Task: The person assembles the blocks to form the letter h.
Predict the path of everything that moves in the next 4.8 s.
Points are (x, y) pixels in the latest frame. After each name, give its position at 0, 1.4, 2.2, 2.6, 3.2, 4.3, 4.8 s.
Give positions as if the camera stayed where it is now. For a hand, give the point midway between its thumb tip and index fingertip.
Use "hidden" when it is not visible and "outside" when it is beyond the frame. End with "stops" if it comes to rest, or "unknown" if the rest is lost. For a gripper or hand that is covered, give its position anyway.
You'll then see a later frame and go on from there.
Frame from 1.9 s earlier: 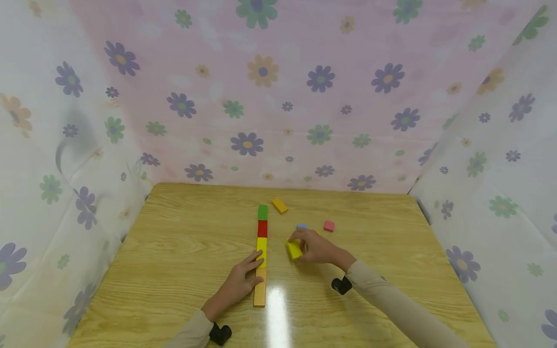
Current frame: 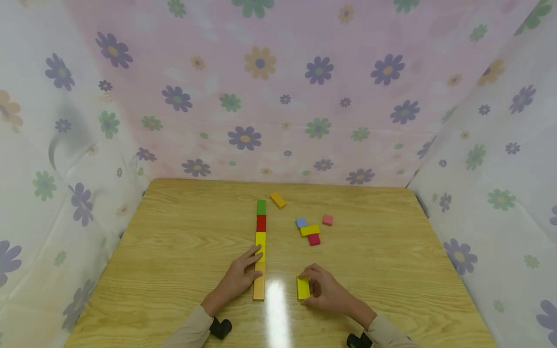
right hand: (304, 291) (308, 286) (315, 255) (314, 246) (314, 235) stops

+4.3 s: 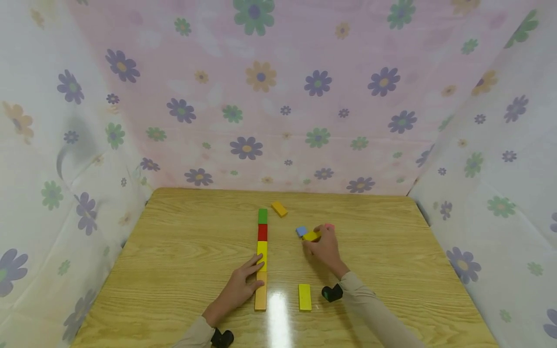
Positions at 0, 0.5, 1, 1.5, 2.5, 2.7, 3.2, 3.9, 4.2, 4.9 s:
yellow rectangular block: (312, 236) (314, 236) (311, 242) (310, 248) (308, 267) (306, 269) stops
right hand: (314, 238) (316, 239) (314, 245) (313, 253) (311, 272) (309, 274) (308, 277) (306, 282) (305, 281) (306, 276)

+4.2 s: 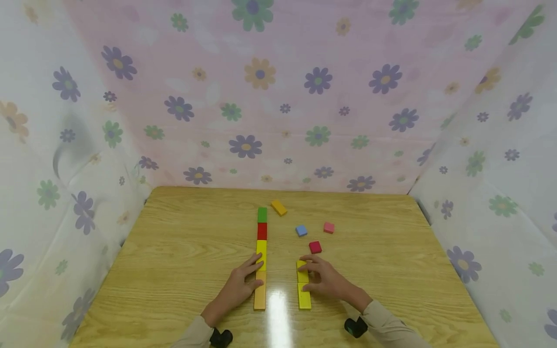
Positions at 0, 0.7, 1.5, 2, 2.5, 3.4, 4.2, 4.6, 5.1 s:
right hand: (305, 281) (305, 275) (310, 253) (309, 237) (305, 227) (296, 214) (284, 209) stops

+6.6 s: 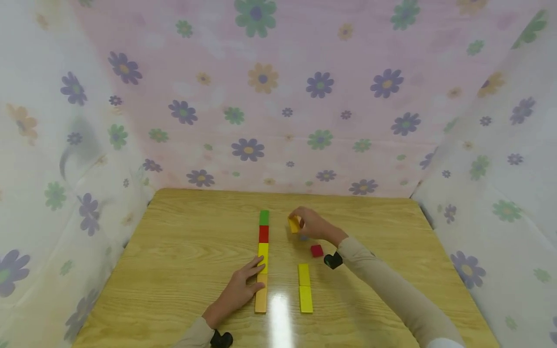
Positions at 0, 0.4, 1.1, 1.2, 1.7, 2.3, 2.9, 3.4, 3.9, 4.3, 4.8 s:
orange rectangular block: (294, 225) (297, 232) (302, 240) (302, 241) (298, 245) (289, 245) (281, 245) (279, 247) stops
right hand: (297, 226) (300, 234) (305, 242) (305, 243) (301, 247) (291, 247) (281, 247) (280, 250) stops

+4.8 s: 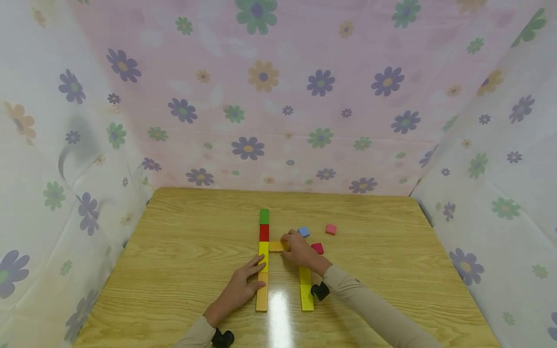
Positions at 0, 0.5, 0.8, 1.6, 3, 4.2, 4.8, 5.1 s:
blue square block: (304, 232) (304, 232) (304, 232) (304, 232) (300, 241) (294, 247) stops
right hand: (285, 249) (295, 238) (303, 232) (309, 233) (306, 243) (297, 250) (310, 239) (319, 233)

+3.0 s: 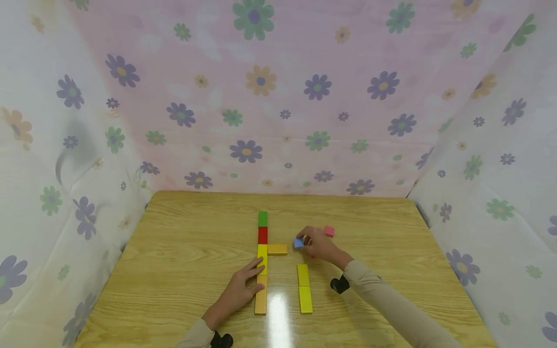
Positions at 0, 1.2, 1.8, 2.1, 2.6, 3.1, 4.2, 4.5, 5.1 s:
pink square block: (329, 231) (329, 231) (329, 231) (329, 231) (329, 231) (330, 232) (327, 235) (321, 236) (311, 243)
right hand: (304, 244) (296, 252) (308, 241) (317, 235) (330, 233) (335, 235) (331, 236) (325, 239) (316, 245)

